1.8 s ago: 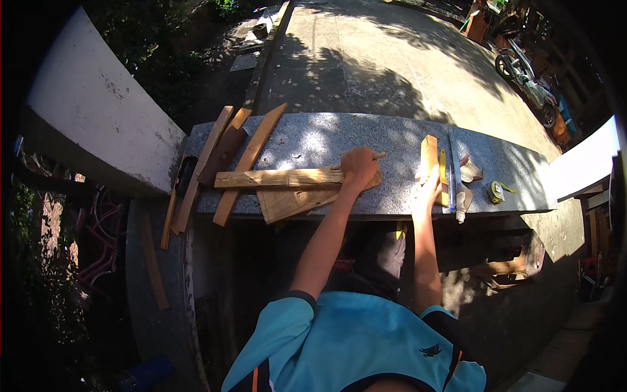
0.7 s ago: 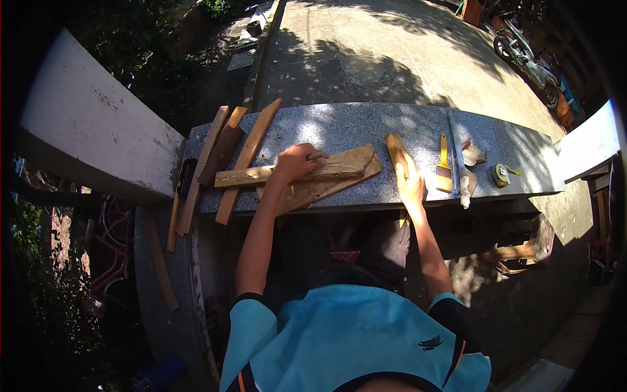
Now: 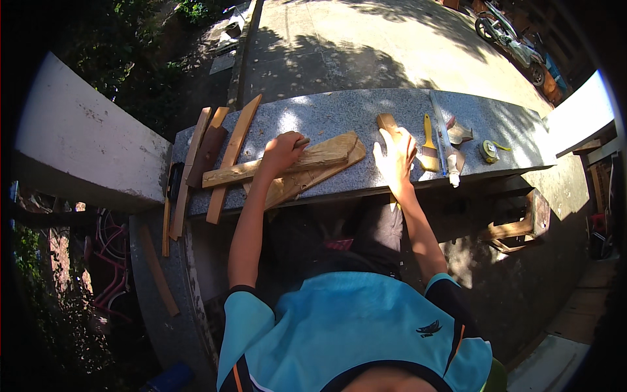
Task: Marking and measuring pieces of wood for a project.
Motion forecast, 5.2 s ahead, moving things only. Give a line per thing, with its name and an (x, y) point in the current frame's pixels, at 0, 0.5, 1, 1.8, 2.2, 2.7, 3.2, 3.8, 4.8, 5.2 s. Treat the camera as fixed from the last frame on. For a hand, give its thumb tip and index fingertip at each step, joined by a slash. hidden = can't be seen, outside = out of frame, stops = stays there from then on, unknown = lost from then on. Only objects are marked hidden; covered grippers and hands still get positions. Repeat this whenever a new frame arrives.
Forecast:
thin chisel with wooden handle: (297, 144) (330, 144) (352, 151) (334, 153) (342, 151) (340, 150) (356, 147) (349, 150) (366, 137) (365, 138)
left hand: (307, 149)/(301, 146) (308, 146)/(305, 139) (298, 148)/(288, 153) (298, 146)/(289, 154) (296, 145)/(287, 153) (300, 145)/(293, 152) (296, 143)/(289, 151) (299, 143)/(292, 151) (364, 145)/(366, 138) (381, 139)/(371, 140)
right hand: (383, 143)/(390, 127) (348, 146)/(346, 139) (363, 157)/(357, 149) (356, 161)/(338, 148) (362, 160)/(346, 150) (357, 154)/(346, 146) (366, 144)/(363, 145) (359, 144)/(352, 146) (384, 136)/(383, 121) (392, 152)/(404, 127)

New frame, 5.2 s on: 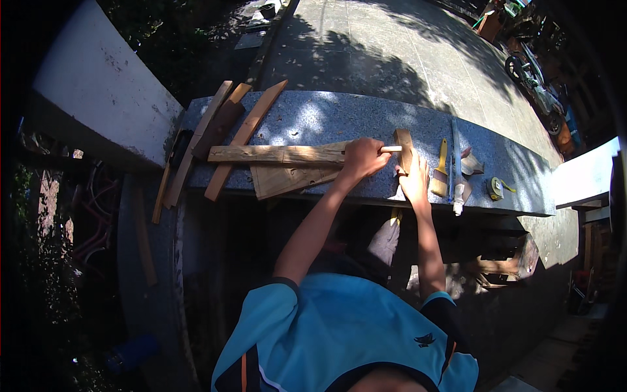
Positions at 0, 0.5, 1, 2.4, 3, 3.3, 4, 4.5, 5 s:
short wooden block: (405, 152) (401, 166) (444, 171) (388, 165) (406, 158) (423, 164) (412, 170) (442, 158) (438, 158)
thin chisel with wooden handle: (374, 150) (365, 151) (366, 150) (352, 152) (351, 150) (355, 147) (362, 155) (358, 155) (355, 154)
left hand: (390, 155)/(380, 153) (381, 153)/(373, 154) (379, 155)/(373, 153) (366, 156)/(361, 150) (372, 151)/(366, 149) (377, 140)/(369, 142) (384, 151)/(372, 153) (377, 154)/(369, 154) (375, 154)/(366, 153)
right hand: (397, 169)/(414, 146) (401, 184)/(404, 163) (434, 174)/(449, 168) (380, 183)/(392, 164) (401, 175)/(412, 157) (422, 176)/(429, 159) (409, 183)/(419, 163) (432, 168)/(446, 154) (429, 165)/(439, 153)

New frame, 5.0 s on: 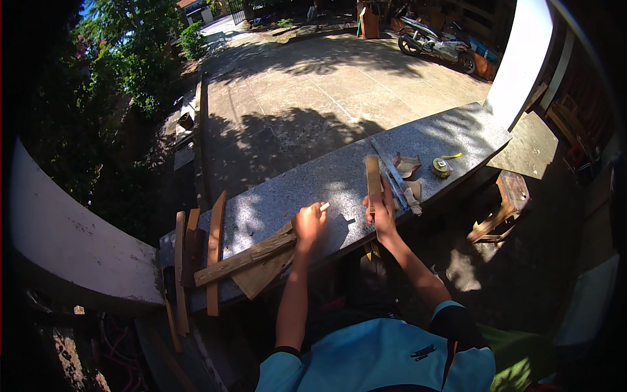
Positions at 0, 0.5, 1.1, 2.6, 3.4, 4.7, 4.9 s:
short wooden block: (373, 182) (344, 212) (358, 200) (353, 207) (378, 188) (414, 183) (340, 209)
right hand: (368, 194)/(374, 177) (348, 228)/(350, 200) (362, 206)/(360, 193) (359, 214)/(354, 200) (372, 201)/(383, 187) (415, 181)/(420, 178) (346, 217)/(343, 208)

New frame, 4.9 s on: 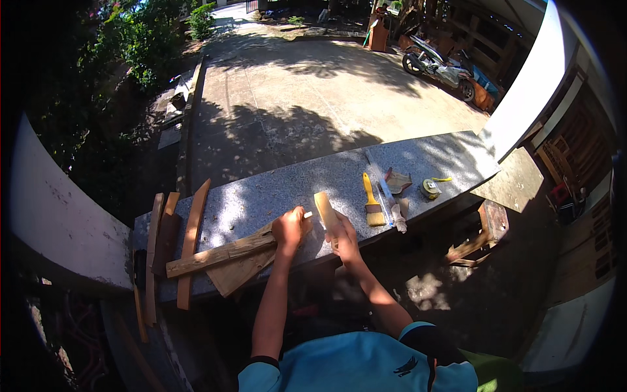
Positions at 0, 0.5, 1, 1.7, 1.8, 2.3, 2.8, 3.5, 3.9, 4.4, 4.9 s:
short wooden block: (327, 216) (330, 208) (327, 214) (327, 214) (328, 214) (329, 214) (308, 123) (295, 177) (289, 195) (313, 186) (338, 177)
thin chisel with wooden handle: (290, 223) (231, 221) (235, 222) (242, 215) (247, 215) (256, 216) (259, 208) (257, 208) (249, 209) (291, 225) (312, 222)
left hand: (304, 215)/(301, 215) (216, 196)/(221, 215) (223, 200)/(234, 204) (238, 202)/(243, 211) (246, 201)/(249, 215) (264, 204)/(260, 218) (264, 198)/(262, 213) (263, 191)/(258, 204) (250, 189)/(252, 199) (294, 233)/(293, 216) outside
right hand: (333, 224)/(330, 215) (330, 217)/(335, 200) (331, 227)/(335, 207) (330, 228)/(334, 208) (331, 227)/(335, 207) (332, 226)/(336, 209) (299, 154)/(305, 123) (298, 182)/(299, 171) (287, 201)/(294, 191) (309, 190)/(308, 192) (332, 191)/(335, 184)

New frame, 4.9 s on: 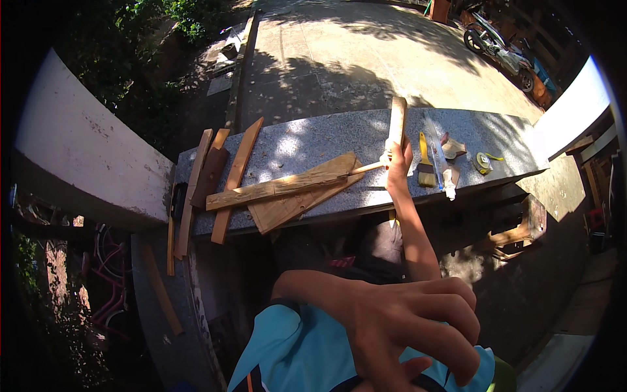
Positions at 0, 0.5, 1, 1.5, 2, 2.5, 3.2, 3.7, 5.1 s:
short wooden block: (397, 127) (357, 123) (334, 119) (375, 152) (375, 160) (387, 161) (386, 162) (386, 162) (393, 131)
thin chisel with wooden handle: (364, 169) (352, 167) (334, 166) (311, 138) (333, 145) (338, 147) (344, 148) (346, 157) (353, 152)
left hand: (452, 365)/outside outside (343, 174)/(348, 148) (302, 119)/(315, 123) (343, 123)/(347, 139) (357, 133)/(348, 144) (361, 136)/(355, 144) (367, 153)/(355, 154) (366, 148)/(359, 149)
right hand: (390, 141)/(392, 134) (354, 145)/(364, 120) (334, 144)/(338, 120) (380, 167)/(375, 160) (381, 175)/(375, 176) (391, 172)/(382, 174) (389, 171)/(380, 175) (387, 173)/(378, 175) (404, 139)/(402, 125)

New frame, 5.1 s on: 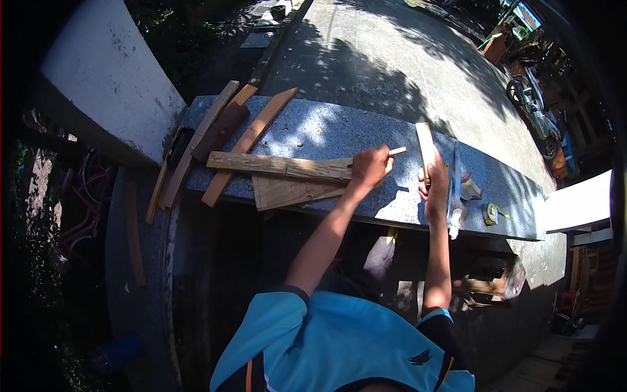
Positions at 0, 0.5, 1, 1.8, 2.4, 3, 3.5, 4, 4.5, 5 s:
short wooden block: (426, 153) (429, 158) (413, 169) (455, 181) (457, 181) (450, 175) (445, 178) (420, 160) (430, 162) (430, 164)
thin chisel with wooden handle: (377, 157) (374, 154) (374, 159) (366, 160) (365, 161) (370, 159) (367, 158) (367, 158) (364, 155) (367, 161)
left hand: (391, 158)/(383, 156) (388, 154)/(380, 153) (389, 159)/(380, 160) (381, 162)/(373, 161) (382, 163)/(373, 160) (385, 162)/(377, 161) (382, 161)/(375, 160) (382, 160)/(374, 160) (378, 159)/(372, 157) (386, 161)/(378, 158)
right hand: (435, 165)/(436, 150) (441, 167)/(437, 154) (422, 178)/(416, 165) (439, 182)/(442, 172) (448, 181)/(446, 170) (450, 181)/(448, 168) (438, 183)/(437, 170) (427, 175)/(423, 163) (440, 177)/(434, 163) (441, 178)/(433, 168)

